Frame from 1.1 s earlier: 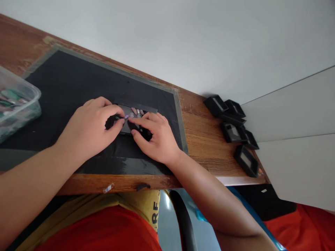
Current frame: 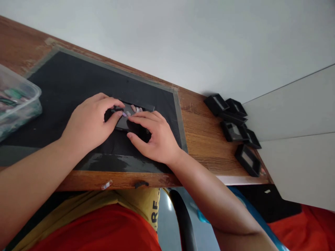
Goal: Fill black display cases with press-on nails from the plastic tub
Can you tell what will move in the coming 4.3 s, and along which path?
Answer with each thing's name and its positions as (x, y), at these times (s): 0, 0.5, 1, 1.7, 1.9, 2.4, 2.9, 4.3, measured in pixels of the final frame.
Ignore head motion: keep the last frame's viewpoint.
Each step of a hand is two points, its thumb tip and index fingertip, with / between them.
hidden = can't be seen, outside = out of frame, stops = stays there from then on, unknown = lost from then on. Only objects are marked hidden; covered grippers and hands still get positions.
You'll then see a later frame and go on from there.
translucent grey press-on nail: (129, 114) (129, 115) (129, 115) (132, 118) (132, 118) (134, 121) stops
left hand: (120, 110)/(124, 108) (121, 111)/(119, 110) (121, 114)/(116, 109) (116, 116)/(117, 115) (121, 117)/(118, 116) (120, 115)/(121, 113) (123, 111)/(123, 111) (123, 109)/(124, 108)
right hand: (129, 133)/(126, 120) (134, 128)/(134, 109) (139, 126)/(134, 120) (127, 131)/(124, 119) (130, 130)/(127, 119) (139, 126)/(133, 122) (137, 128)/(133, 126) (137, 122)/(135, 113)

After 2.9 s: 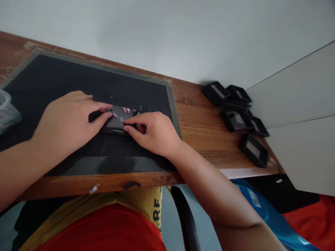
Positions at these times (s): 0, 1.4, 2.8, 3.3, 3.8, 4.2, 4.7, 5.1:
right hand: (125, 126)/(122, 124) (126, 119)/(125, 111) (136, 111)/(136, 111) (146, 114)/(141, 112) (139, 117)/(130, 106) (139, 117)/(130, 106) (133, 120)/(127, 108) (131, 120)/(127, 108)

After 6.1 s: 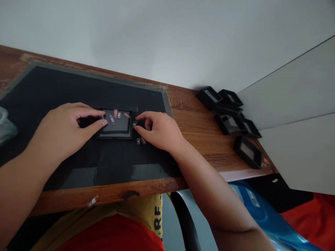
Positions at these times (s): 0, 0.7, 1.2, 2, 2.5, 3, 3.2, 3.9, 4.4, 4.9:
large grey jeweled press-on nail: (135, 123) (136, 125) (126, 128) (118, 133) (118, 133) (118, 133) (118, 133) (118, 133) (121, 132) (122, 133)
left hand: (104, 117)/(104, 115) (106, 120)/(107, 121) (108, 122)/(107, 121) (111, 123)/(112, 120) (104, 117)/(103, 114) (105, 116)/(104, 110) (105, 116)/(105, 109) (106, 115)/(107, 109) (116, 130)/(117, 130) (120, 132)/(120, 131)
right hand: (137, 127)/(136, 123) (137, 127)/(136, 125) (129, 126)/(129, 127) (135, 117)/(129, 114) (127, 120)/(128, 122) (121, 122)/(123, 122) (125, 123)/(125, 120) (149, 142)/(145, 137) (152, 145)/(153, 143) (142, 140)/(146, 140)

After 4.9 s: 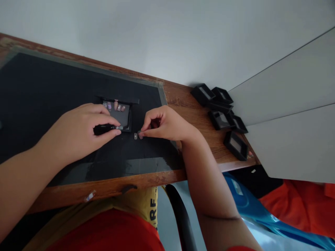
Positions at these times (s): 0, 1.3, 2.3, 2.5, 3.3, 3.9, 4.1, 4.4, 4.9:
large grey jeweled press-on nail: (119, 128) hidden (99, 117) stops
dark green press-on nail: hidden (122, 125) (117, 123) (112, 120) (107, 118) stops
small jeweled press-on nail: (136, 136) (136, 136) (136, 136) hidden hidden (134, 136) (131, 135) (128, 135) (127, 126)
left hand: (117, 127)/(117, 126) (105, 114)/(107, 113) (94, 109)/(93, 114) (94, 107)/(94, 113) (93, 110)/(92, 113) (92, 111)/(93, 113) (94, 111)/(93, 113) (109, 126)/(109, 125) (119, 128)/(120, 127)
right hand: (140, 134)/(143, 134) (124, 126)/(122, 125) (122, 124)/(115, 113) (117, 121)/(111, 112) (117, 126)/(112, 116) (135, 139)/(136, 137) (134, 136)/(134, 138) (129, 139)/(133, 138) (123, 130)/(128, 130)

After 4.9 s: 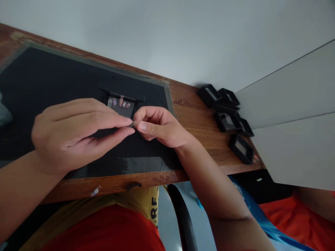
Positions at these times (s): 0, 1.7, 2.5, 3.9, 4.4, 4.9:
small jeweled press-on nail: (134, 123) hidden (123, 118) stops
small pink press-on nail: hidden hidden (145, 134) (128, 115) (130, 117) (130, 116)
right hand: (132, 128)/(136, 128) (125, 110)/(132, 116) (148, 141)/(148, 126) (137, 114)/(127, 116) (140, 115)/(133, 120) (137, 116)/(134, 113)

